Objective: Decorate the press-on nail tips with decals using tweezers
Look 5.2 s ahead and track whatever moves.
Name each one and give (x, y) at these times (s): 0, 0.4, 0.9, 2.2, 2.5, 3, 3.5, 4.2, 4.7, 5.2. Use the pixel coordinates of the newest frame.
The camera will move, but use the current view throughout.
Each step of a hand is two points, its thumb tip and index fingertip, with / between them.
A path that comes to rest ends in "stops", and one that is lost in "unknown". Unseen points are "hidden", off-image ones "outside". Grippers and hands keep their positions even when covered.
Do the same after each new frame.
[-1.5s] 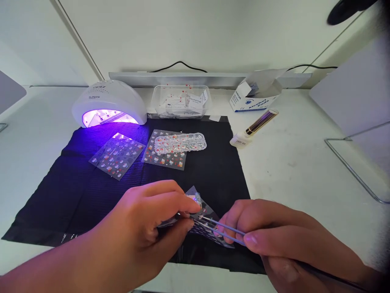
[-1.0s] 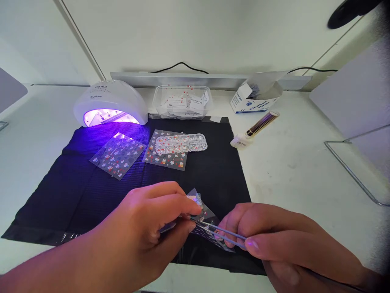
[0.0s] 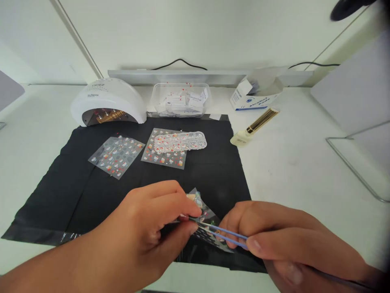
blue tweezers: (241, 241) (243, 240) (251, 248) (322, 189) (326, 193) (341, 198) hidden (369, 239) (295, 225) (287, 226)
clear nail decal sheet: (205, 223) (206, 219) (203, 227) (224, 191) (225, 196) (233, 200) (253, 213) (239, 211) (234, 206) (231, 204)
wooden holder with nail tips on pegs: (106, 117) (106, 117) (106, 117) (106, 121) (103, 125) (25, 171) (12, 175) stops
left hand: (188, 219)/(205, 220) (187, 217)/(209, 221) (188, 218)/(202, 222) (104, 129)/(98, 125) (103, 134)/(97, 129) (5, 188)/(3, 188) (89, 181)/(94, 143) (207, 201)/(220, 185) (212, 215)/(236, 203) (211, 210)/(236, 203)

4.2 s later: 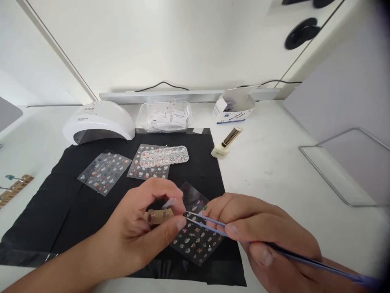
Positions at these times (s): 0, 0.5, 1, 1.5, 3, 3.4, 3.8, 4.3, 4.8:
blue tweezers: (275, 247) (228, 238) (227, 238) (224, 240) (264, 235) (260, 245) (254, 248) stops
clear nail decal sheet: (195, 226) (196, 223) (197, 220) (197, 220) (184, 213) (188, 218) stops
left hand: (178, 216)/(183, 203) (181, 229)/(197, 218) (181, 225)/(199, 218) (182, 224)/(197, 219) (170, 211)/(181, 195) (170, 213)/(183, 207) (171, 217)/(186, 210) stops
right hand: (255, 251)/(229, 242) (260, 260)/(226, 249) (259, 256)/(227, 244) (257, 267)/(222, 249) (252, 231)/(227, 229) (245, 242)/(220, 239) (241, 246)/(214, 240) (236, 243)/(213, 243) (238, 245)/(215, 244)

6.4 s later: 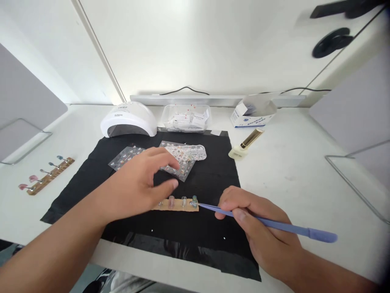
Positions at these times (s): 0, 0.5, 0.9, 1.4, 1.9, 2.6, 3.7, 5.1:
blue tweezers: (268, 222) (250, 214) (246, 212) (245, 210) (243, 209) stops
left hand: (174, 176)/(177, 170) (182, 211)/(185, 199) (184, 207)/(180, 204) (183, 207)/(180, 205) (183, 207)/(179, 206) (183, 208)/(180, 206) (185, 203)/(190, 195) (185, 204)/(180, 210)
right hand: (234, 206)/(221, 211) (228, 207)/(214, 212) (225, 206)/(211, 209) (225, 202)/(210, 207) (225, 203)/(210, 206) (222, 199)/(209, 207) stops

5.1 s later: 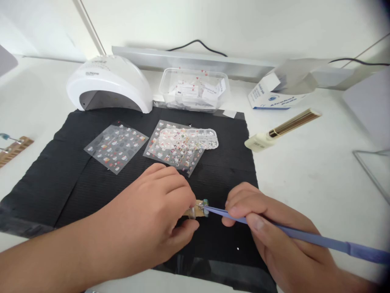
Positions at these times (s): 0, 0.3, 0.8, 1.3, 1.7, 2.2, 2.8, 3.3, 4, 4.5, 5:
blue tweezers: (292, 233) (293, 234) (295, 233) (300, 215) (310, 208) (312, 201) (310, 203) (306, 199) (320, 198) (373, 226) hidden
clear nail decal sheet: (182, 150) (182, 150) (182, 150) (182, 150) (182, 150) (182, 150) (182, 150) (181, 149) (182, 147) (190, 163) hidden
left hand: (192, 212)/(185, 220) (193, 210)/(185, 221) (192, 211)/(185, 222) (194, 212)/(196, 220) (193, 214)/(200, 217) (159, 151)/(158, 144) (168, 155)/(161, 132) (170, 157)/(164, 129) (164, 146)/(170, 123) (170, 150)/(175, 129) unknown
right hand: (247, 211)/(231, 221) (247, 211)/(232, 222) (246, 211)/(230, 219) (263, 195)/(250, 203) (267, 186)/(256, 192) (278, 181)/(265, 188) (276, 185)/(268, 196) (271, 184)/(264, 194) (282, 179)/(275, 192) (332, 199)/(310, 210) unknown

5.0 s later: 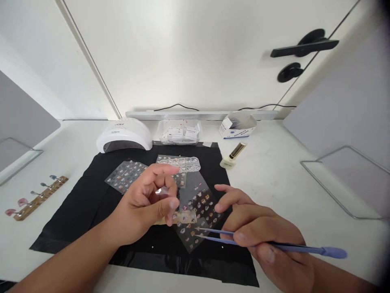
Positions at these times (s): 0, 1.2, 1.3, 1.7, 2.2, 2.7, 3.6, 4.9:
blue tweezers: (271, 244) (263, 236) (265, 240) (227, 233) (223, 234) (222, 232) stops
clear nail decal sheet: (193, 208) (203, 228) (204, 235) (204, 226) (202, 228) (202, 228) (205, 231) (205, 231)
left hand: (177, 200)/(179, 172) (186, 225)/(197, 217) (187, 227)/(198, 221) (189, 226)/(201, 215) (186, 223)/(200, 216) (185, 224)/(200, 218) (187, 229)/(201, 225) (187, 230)/(201, 226)
right hand: (259, 248)/(234, 249) (254, 243)/(230, 234) (257, 247)/(232, 236) (250, 249)/(225, 236) (240, 251)/(223, 240) (244, 249)/(222, 239) (245, 244)/(223, 236) (249, 245)/(225, 234)

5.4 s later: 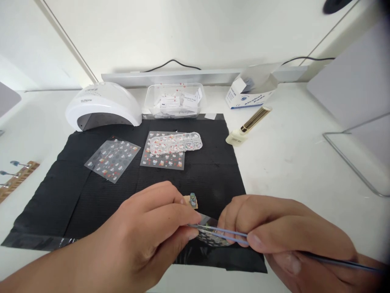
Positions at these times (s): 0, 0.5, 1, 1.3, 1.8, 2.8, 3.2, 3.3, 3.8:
blue tweezers: (244, 238) (243, 238) (242, 239) (242, 239) (296, 246) (286, 237) (269, 222) (263, 218) (254, 218)
clear nail decal sheet: (210, 231) (210, 232) (209, 233) (210, 233) (203, 234) (156, 149) (152, 145) stops
left hand: (185, 226)/(204, 224) (185, 224)/(200, 225) (185, 226)/(201, 224) (185, 225)/(201, 223) (186, 227)/(204, 219) (140, 144)/(133, 121) (170, 214)/(177, 201) (178, 216)/(179, 207) (183, 208)/(178, 208)
right hand: (286, 263)/(248, 252) (288, 264)/(247, 248) (286, 259)/(244, 249) (280, 251)/(245, 249) (276, 241)/(248, 252) (256, 226)/(235, 232) (234, 208)/(219, 220) (230, 206)/(215, 218) (226, 212)/(211, 214)

